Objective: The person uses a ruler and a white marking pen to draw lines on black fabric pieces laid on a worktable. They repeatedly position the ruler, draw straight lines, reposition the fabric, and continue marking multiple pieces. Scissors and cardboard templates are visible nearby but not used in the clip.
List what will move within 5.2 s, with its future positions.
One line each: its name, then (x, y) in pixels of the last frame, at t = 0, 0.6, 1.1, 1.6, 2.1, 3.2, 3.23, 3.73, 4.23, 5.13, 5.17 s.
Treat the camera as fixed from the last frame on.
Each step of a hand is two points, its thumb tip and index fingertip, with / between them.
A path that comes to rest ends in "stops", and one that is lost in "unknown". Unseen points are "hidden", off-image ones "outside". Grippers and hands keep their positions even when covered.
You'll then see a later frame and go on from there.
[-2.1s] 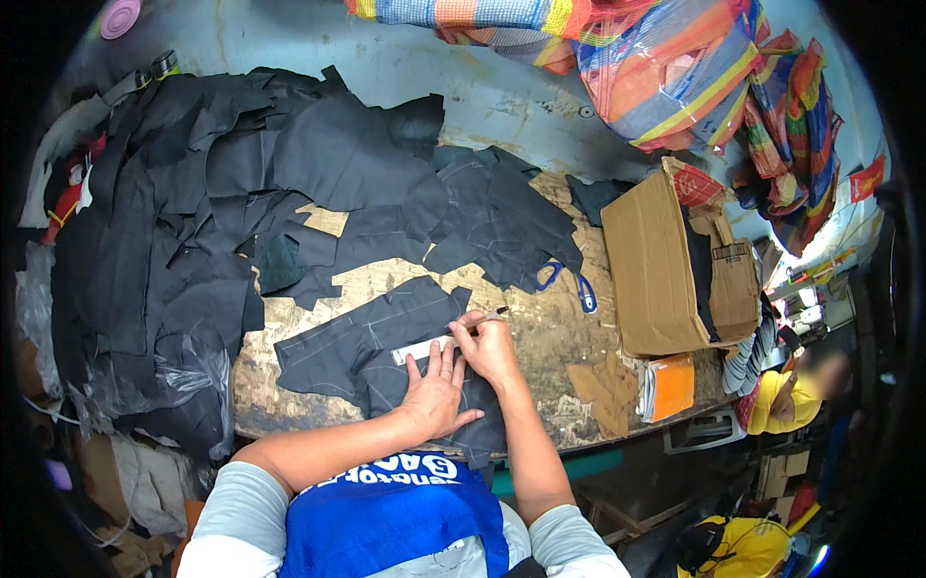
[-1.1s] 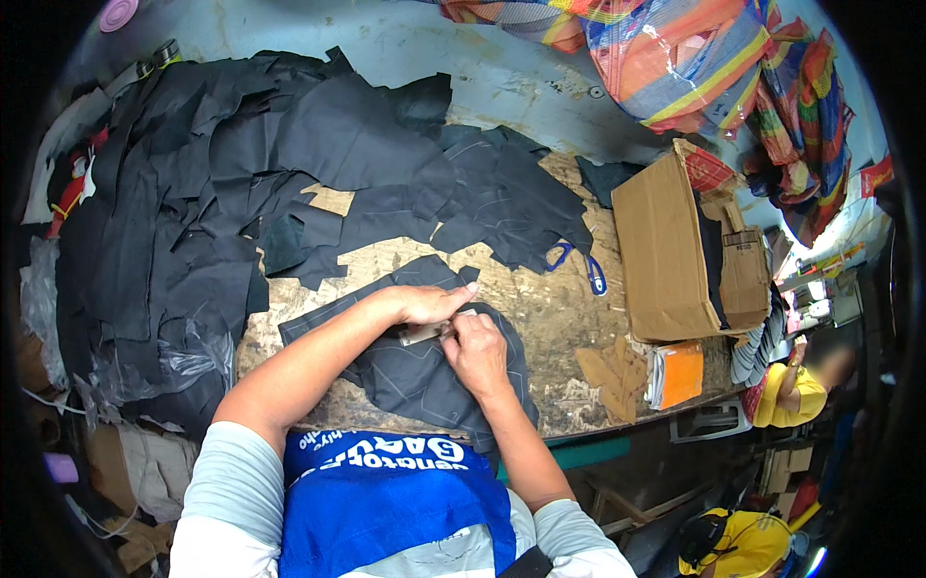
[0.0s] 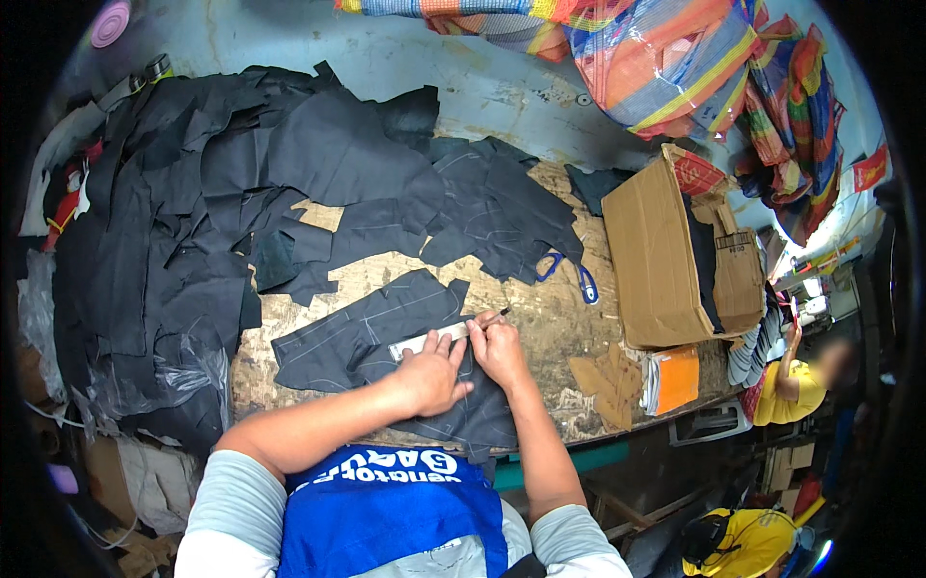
marking pen: (491, 318) (443, 331) (495, 310) (517, 325) (439, 357) (451, 352) (452, 353) (464, 342) (503, 375) (471, 260) (472, 257)
white ruler strip: (430, 341) (417, 345) (428, 342) (431, 341) (444, 337) (411, 384) (411, 385) (414, 384) (416, 382) (349, 326) (350, 326)
jagged black marked fabric piece: (380, 335) (380, 335) (380, 335) (380, 335) (380, 335) (380, 335) (380, 335) (380, 335) (380, 335) (414, 349) (413, 348)
left hand: (473, 386)/(459, 338) (476, 418)/(463, 364) (483, 411)/(461, 352) (470, 385)/(451, 343) (448, 316)/(440, 328) (406, 402)/(407, 387) (406, 402)/(407, 388) (405, 401)/(405, 388) (398, 392)/(393, 360) (343, 347)/(333, 325) (342, 347)/(332, 326)
right hand: (471, 323)/(475, 328) (409, 337)/(413, 337) (461, 315)/(464, 321) (480, 325)/(481, 332) (413, 356)/(416, 357) (420, 345)/(425, 347) (420, 345)/(425, 346) (424, 342)/(429, 346) (458, 357)/(452, 355) (463, 263)/(461, 241) (464, 264)/(461, 242)

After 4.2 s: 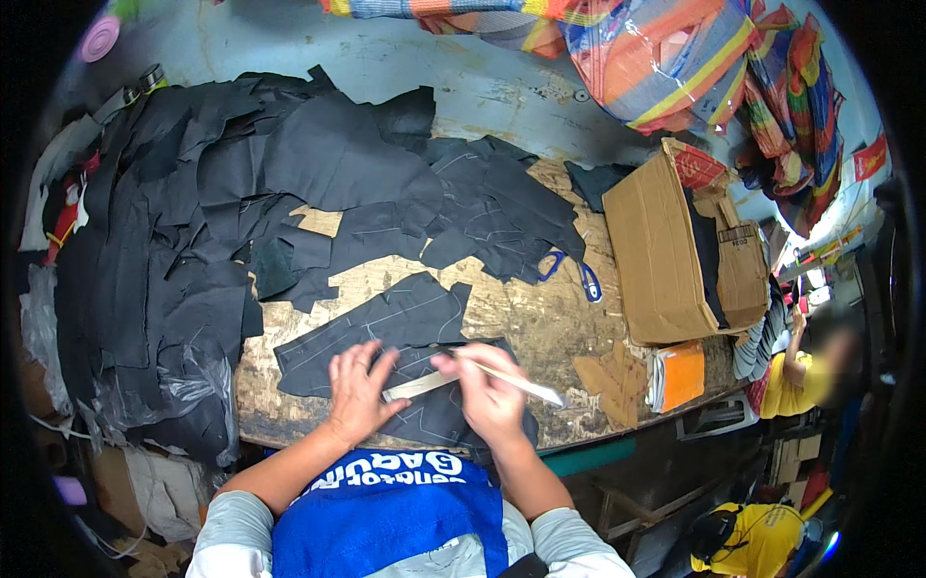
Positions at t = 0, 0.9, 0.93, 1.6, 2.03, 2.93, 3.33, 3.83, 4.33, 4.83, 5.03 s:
marking pen: (506, 379) (472, 261) (473, 258) (557, 261) (495, 366) (564, 316) (549, 269) (518, 243) (417, 212) (617, 401) (620, 392)
white ruler strip: (420, 386) (352, 331) (352, 331) (355, 328) (338, 309) (318, 287) (328, 287) stops
blue-handled scissors: (572, 272) (572, 272) (572, 272) (572, 272) (572, 272) (572, 272) (552, 254) (536, 244) (518, 233) stops
jagged black marked fabric piece: (401, 340) (416, 356) (415, 355) (422, 347) (407, 344) (428, 350) stops
straight-edged black marked fabric piece: (506, 215) (512, 215) (511, 215) (498, 217) (498, 217) (498, 217) (498, 217) (501, 213) (455, 168) (439, 189) (439, 189)
left hand: (402, 396)/(396, 364) (346, 352)/(335, 331) (345, 352)/(334, 332) (341, 342)/(333, 322) (314, 320)/(313, 316) (295, 294)/(301, 302) (305, 293)/(306, 292) (309, 295)/(307, 294) (305, 294)/(303, 293) (310, 293)/(309, 293) (312, 293)/(311, 293)
right hand: (460, 361)/(455, 359) (464, 265)/(461, 242) (465, 265)/(462, 243) (548, 222)/(549, 224) (467, 363)/(498, 340) (562, 305)/(576, 296) (533, 266)/(554, 259) (504, 258)/(522, 223) (423, 218)/(413, 198) (593, 400)/(627, 382) (603, 387)/(626, 379)

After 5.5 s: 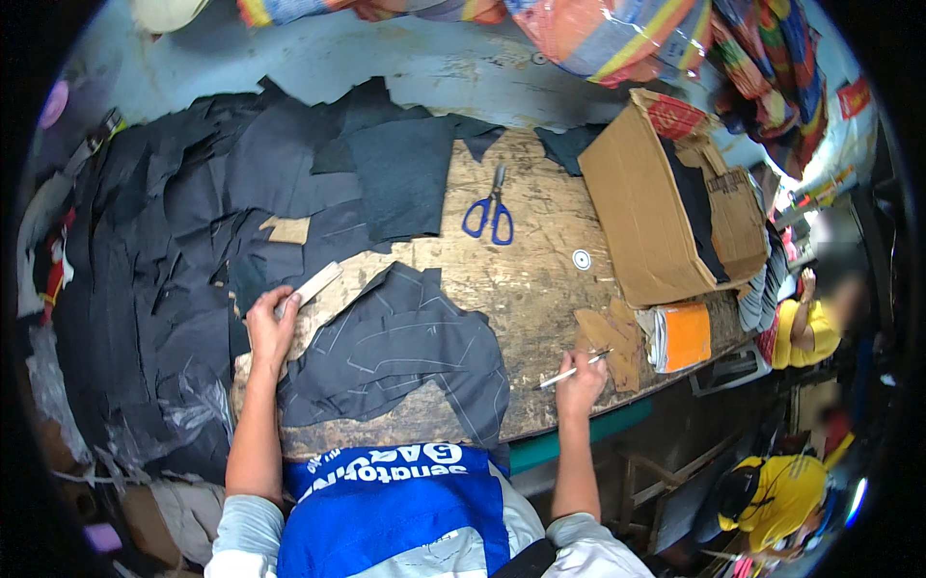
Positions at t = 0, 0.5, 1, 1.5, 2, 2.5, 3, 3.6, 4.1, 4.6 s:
marking pen: (573, 370) (585, 356) (390, 348) (444, 324) (374, 346) (361, 350) (385, 322) (387, 365) (386, 372) (398, 351)
small curved cardboard template: (593, 332) (579, 331) (346, 359) (337, 361) (334, 362) (335, 356) (337, 361) (351, 356) (354, 356) (349, 396)
left hand: (294, 296)/(287, 291) (325, 391)/(308, 368) (371, 407)/(357, 390) (413, 427)/(393, 378) (415, 428)/(397, 379) (415, 431)/(392, 377) (409, 424)/(385, 369) (341, 358)/(351, 335) (340, 359)/(350, 334) (362, 405)/(358, 385)
right hand: (564, 358)/(574, 355) (564, 344)/(578, 334) (364, 353)/(367, 337) (406, 317)/(401, 306) (343, 365)/(348, 362) (338, 369)/(356, 369) (357, 334)/(365, 336) (357, 371)/(361, 367) (356, 371)/(360, 368) (364, 353)/(370, 353)

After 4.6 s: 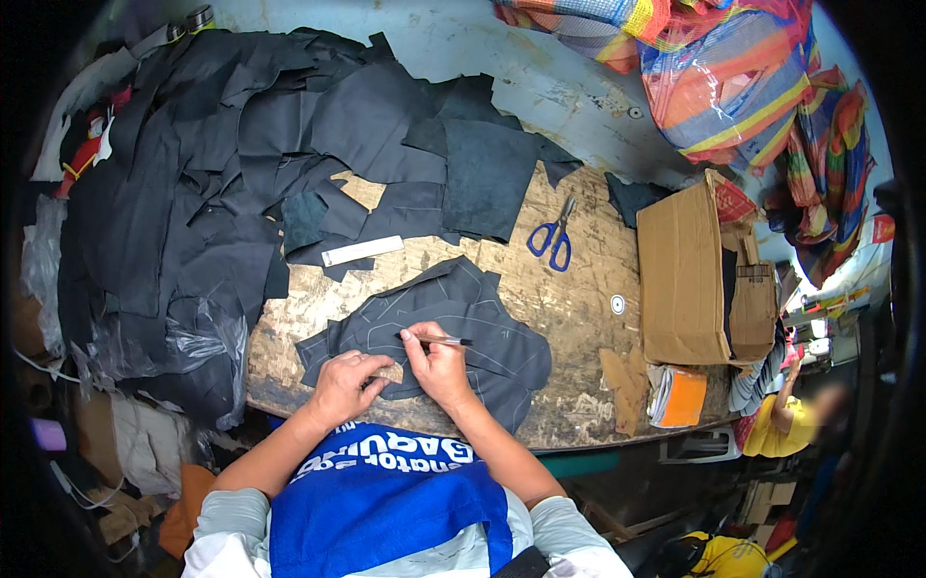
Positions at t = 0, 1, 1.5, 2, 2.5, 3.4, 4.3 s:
marking pen: (438, 340) (523, 396) (574, 373) stops
small curved cardboard template: (386, 371) (474, 347) (566, 347) stops
straight-edged black marked fabric piece: (486, 178) (486, 178) (484, 176) (483, 161) (507, 168) (558, 224) (540, 153)
left hand: (384, 382)/(388, 362) (422, 339)/(422, 316) (464, 212)/(430, 199) (448, 131)/(438, 120) (516, 131)/(513, 128) (497, 230)/(502, 175) (533, 60)/(541, 69)
right hand: (405, 332)/(409, 334) (491, 352)/(503, 336) (578, 356)/(589, 348) stops

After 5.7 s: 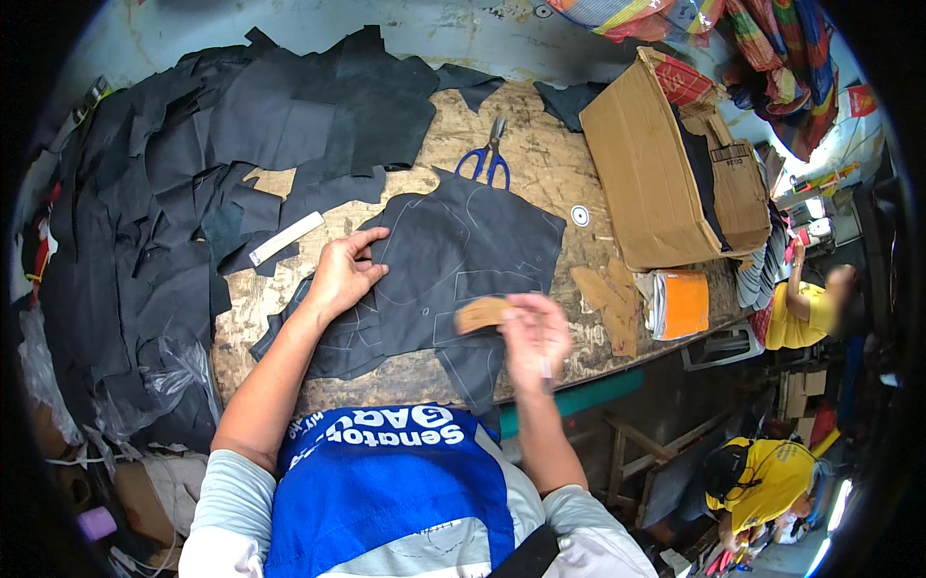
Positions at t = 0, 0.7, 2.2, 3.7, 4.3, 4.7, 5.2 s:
marking pen: (543, 364) (507, 355) (586, 345) (460, 317) (448, 342) (443, 346) (551, 332)
small curved cardboard template: (485, 314) (454, 333) (535, 297) (412, 304) (413, 316) (418, 317) (548, 294)
straight-edged black marked fabric piece: (466, 263) (471, 263) (402, 220) (393, 213) (393, 213) (393, 213) (409, 210)
left hand: (380, 271)/(384, 242) (404, 271)/(401, 234) (362, 292)/(344, 248) (442, 391)/(441, 337) (383, 326)/(391, 308) outside/(349, 567) (357, 246)/(325, 206)
right hand: (506, 314)/(518, 298) (472, 334)/(483, 321) (553, 308)/(570, 298) (436, 301)/(441, 292) (422, 336)/(434, 315) (425, 333)/(437, 316) (539, 306)/(557, 302)

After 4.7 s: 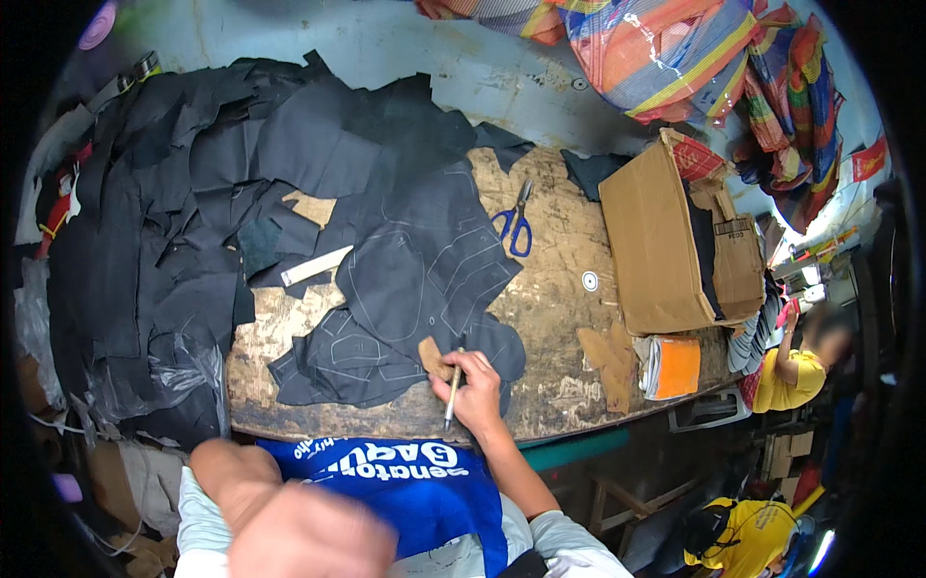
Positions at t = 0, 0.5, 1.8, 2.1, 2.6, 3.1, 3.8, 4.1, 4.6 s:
marking pen: (454, 387) (551, 385) (549, 385) (548, 379) (553, 374) (552, 375) (527, 382) (525, 392) (559, 371)
small curved cardboard template: (434, 358) (552, 349) (548, 357) (547, 350) (552, 348) (549, 350) (519, 360) (518, 367) (547, 344)
straight-edged black marked fabric piece: (427, 257) (438, 258) (501, 300) (501, 300) (501, 300) (501, 300) (501, 300) (501, 300) hidden
rounded black marked fabric piece: (420, 142) (420, 142) (438, 159) (426, 339) (378, 348) (422, 338) (422, 338) (422, 338) (442, 339)
small black marked fabric scrap: (369, 228) (369, 228) (369, 228) (369, 228) (369, 228) (377, 237) (294, 233) (280, 200) (280, 200)
left hand: outside/(395, 567) (386, 284)/(360, 240) (462, 170)/(454, 156) (419, 326)/(434, 341) (369, 397)/(382, 397) (406, 242)/(394, 199) (332, 135)/(308, 108) (425, 241)/(425, 204) (417, 238)/(426, 203)
right hand: (439, 374)/(452, 359) (543, 360)/(559, 357) (535, 368)/(552, 364) (537, 361)/(554, 358) (543, 359)/(559, 353) (539, 359)/(556, 353) (510, 375)/(529, 360) (509, 379)/(524, 367) (538, 355)/(550, 345)

